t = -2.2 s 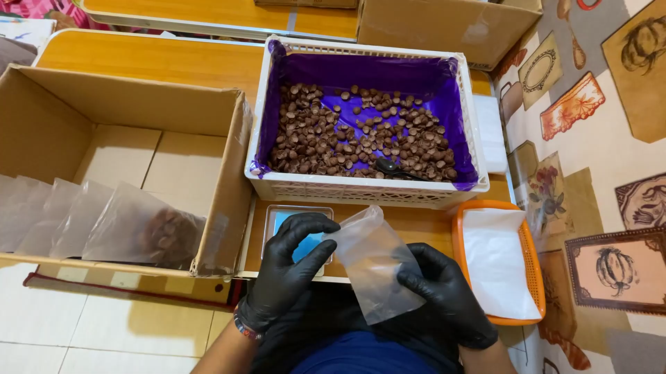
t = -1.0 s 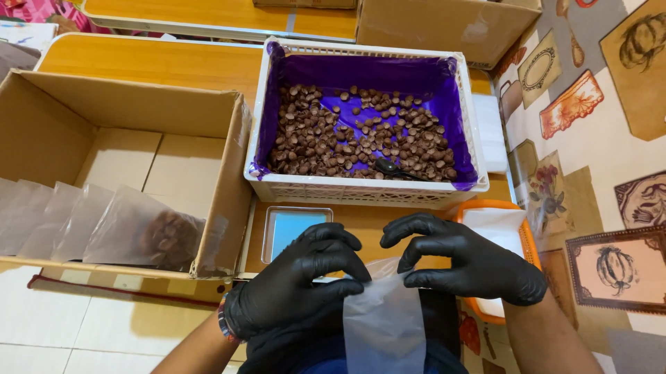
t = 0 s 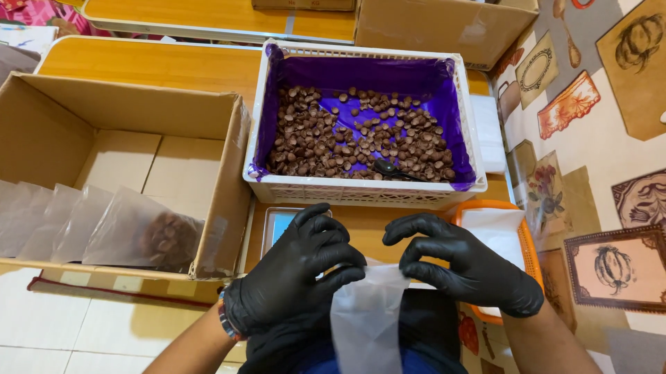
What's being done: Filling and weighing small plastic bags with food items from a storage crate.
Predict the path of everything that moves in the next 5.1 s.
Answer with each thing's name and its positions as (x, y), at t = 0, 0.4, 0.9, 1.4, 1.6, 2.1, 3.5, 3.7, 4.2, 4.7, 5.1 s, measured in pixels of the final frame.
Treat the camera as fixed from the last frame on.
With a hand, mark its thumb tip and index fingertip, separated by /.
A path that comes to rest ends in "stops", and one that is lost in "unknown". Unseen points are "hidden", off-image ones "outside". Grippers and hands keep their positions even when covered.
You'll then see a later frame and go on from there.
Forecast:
translucent plastic bag: (367, 320) (344, 308) (358, 326) (367, 301) (377, 317) (373, 305) (366, 287) (372, 282) (374, 310) (371, 287) (372, 297)
left hand: (364, 269)/(361, 266) (351, 243)/(365, 224) (379, 275)/(374, 268) (368, 255)/(363, 252) (383, 270)/(379, 268) (377, 269)/(378, 262) (377, 272)/(374, 258) (362, 258)/(371, 253) (371, 265)/(371, 255) (346, 248)/(356, 247) (350, 256)/(359, 245)
right hand: (411, 267)/(406, 273) (399, 271)/(404, 271) (394, 284)/(397, 285) (398, 281)/(403, 280) (393, 284)/(396, 283) (404, 286)/(393, 268) (392, 272)/(392, 267) (401, 265)/(403, 264) (414, 272)/(412, 269) (408, 258)/(401, 255) (405, 267)/(410, 257)

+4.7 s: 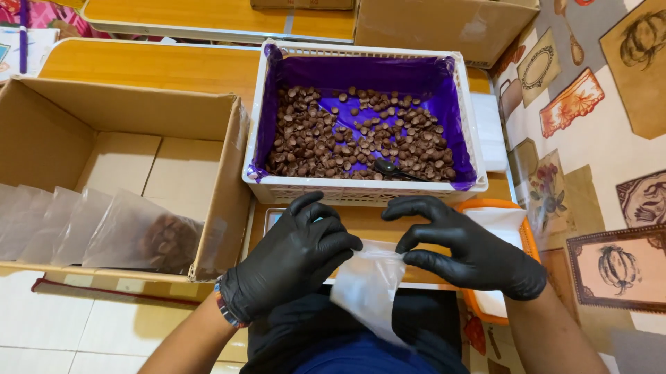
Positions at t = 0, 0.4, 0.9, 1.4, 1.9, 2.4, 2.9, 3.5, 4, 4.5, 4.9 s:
translucent plastic bag: (370, 288) (372, 298) (371, 293) (374, 273) (368, 274) (368, 279) (377, 283) (378, 277) (380, 282) (371, 279) (357, 287)
left hand: (345, 248)/(355, 247) (350, 256)/(358, 245) (365, 256)/(359, 242) (355, 252)/(344, 244) (359, 264)/(344, 256) (352, 261)/(343, 256) (370, 275)/(362, 271) (387, 279)/(376, 273) (375, 290)/(374, 296) (366, 263)/(354, 271) (348, 258)/(350, 267)
right hand: (408, 258)/(401, 255) (404, 267)/(410, 257) (412, 253)/(414, 258) (411, 257)/(408, 261) (407, 269)/(406, 263) (409, 269)/(401, 263) (402, 282)/(399, 277) (392, 288)/(393, 277) (396, 285)/(389, 276) (390, 279)/(388, 272) (394, 272)/(389, 264)

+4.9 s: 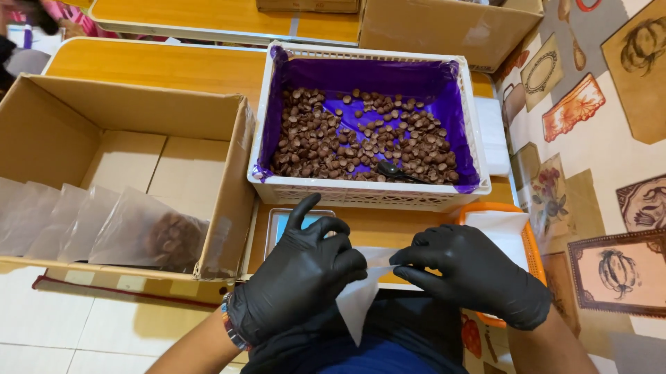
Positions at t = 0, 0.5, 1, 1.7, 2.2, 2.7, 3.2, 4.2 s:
translucent plastic bag: (361, 287) (370, 270) (365, 281) (351, 300) (342, 296) (346, 307) (351, 310) (366, 293)
left hand: (352, 258)/(355, 266) (349, 274)/(354, 238) (353, 285)/(347, 232) (338, 357)/(348, 236) (339, 335)/(360, 254) (356, 319)/(344, 245) (354, 331)/(351, 251) (360, 331)/(348, 243)
right hand: (397, 272)/(393, 264) (413, 287)/(406, 267) (419, 307)/(405, 289) (403, 301)/(384, 286) (385, 300)/(368, 287) (400, 329)/(376, 304) (381, 337)/(366, 330) (395, 324)/(379, 308)

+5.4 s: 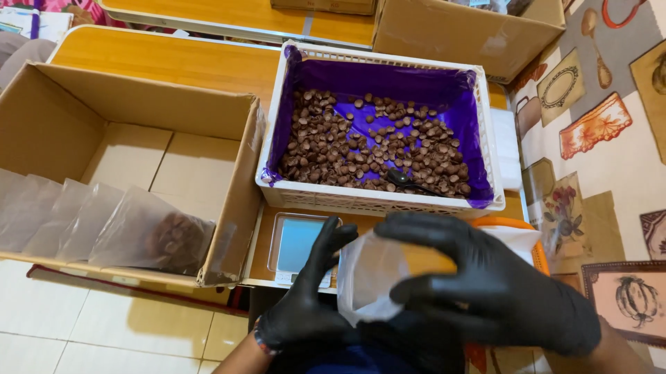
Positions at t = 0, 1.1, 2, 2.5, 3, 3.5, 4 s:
translucent plastic bag: (371, 276) (357, 247) (335, 305) (334, 259) (337, 253) (367, 217) (351, 222)
left hand: (362, 326)/(332, 220) (291, 227)/(313, 214) (283, 242)/(329, 243) (270, 250)/(298, 233) (282, 234)/(298, 218) (296, 239)/(286, 205) (362, 241)/(337, 259)
right hand: (419, 312)/(396, 296) (412, 282)/(401, 274) (383, 357)/(359, 354) (414, 232)/(399, 201) (394, 174)/(379, 181) (411, 186)/(396, 176) (369, 211)/(363, 191)

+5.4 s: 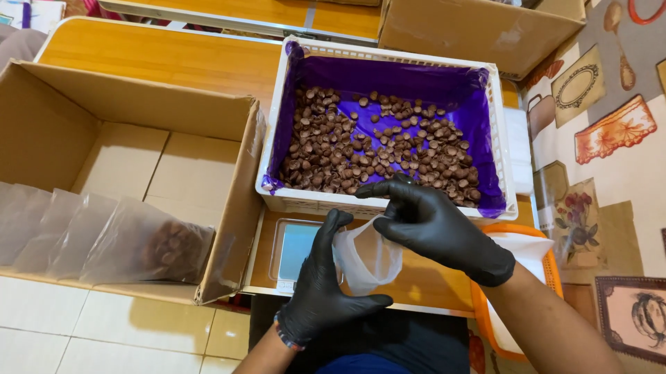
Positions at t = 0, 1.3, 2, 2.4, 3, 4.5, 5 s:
translucent plastic bag: (367, 257) (299, 229) (292, 236) (286, 226) (339, 162) (388, 161) (394, 134)
black plastic spoon: hidden (368, 125) (337, 143) (318, 154) (387, 123) (428, 101) (438, 91)
left hand: (386, 301)/(336, 211) (320, 254)/(284, 201) (306, 263)/(272, 210) (306, 250)/(266, 203) (340, 198)/(305, 131) (390, 174)/(394, 128) (359, 168)/(373, 147)
right hand: (375, 223)/(357, 196) (358, 133)/(389, 136) (339, 151)/(329, 163) (325, 168)/(313, 163) (393, 129)/(387, 124) (444, 117)/(447, 112) (442, 114)/(456, 113)

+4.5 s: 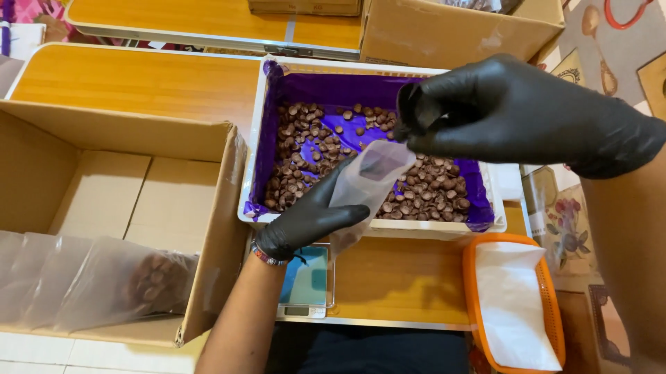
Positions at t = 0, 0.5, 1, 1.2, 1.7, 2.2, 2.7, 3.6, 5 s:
translucent plastic bag: (366, 192) (371, 165) (361, 143) (363, 146) (326, 117) (335, 115) (335, 117) (333, 117) (326, 111)
black plastic spoon: (401, 133) (408, 127) (447, 123) (456, 142) (434, 138) (417, 186) hidden hidden (380, 158)
left hand: (369, 206)/(372, 154) (338, 198)/(353, 172) (313, 176)/(344, 176) (302, 172)/(327, 160) (283, 162)/(292, 153) (294, 155)/(295, 137) (293, 155)/(295, 142) (287, 148)/(294, 141) (284, 141)/(293, 133)
right hand: (418, 149)/(421, 143) (414, 150)/(429, 148) (437, 133)/(417, 123) (444, 154)/(429, 144) (460, 142)/(448, 137) (434, 178)/(439, 187) (446, 210)/(450, 203) (394, 199)/(393, 197) (395, 163)/(381, 153)

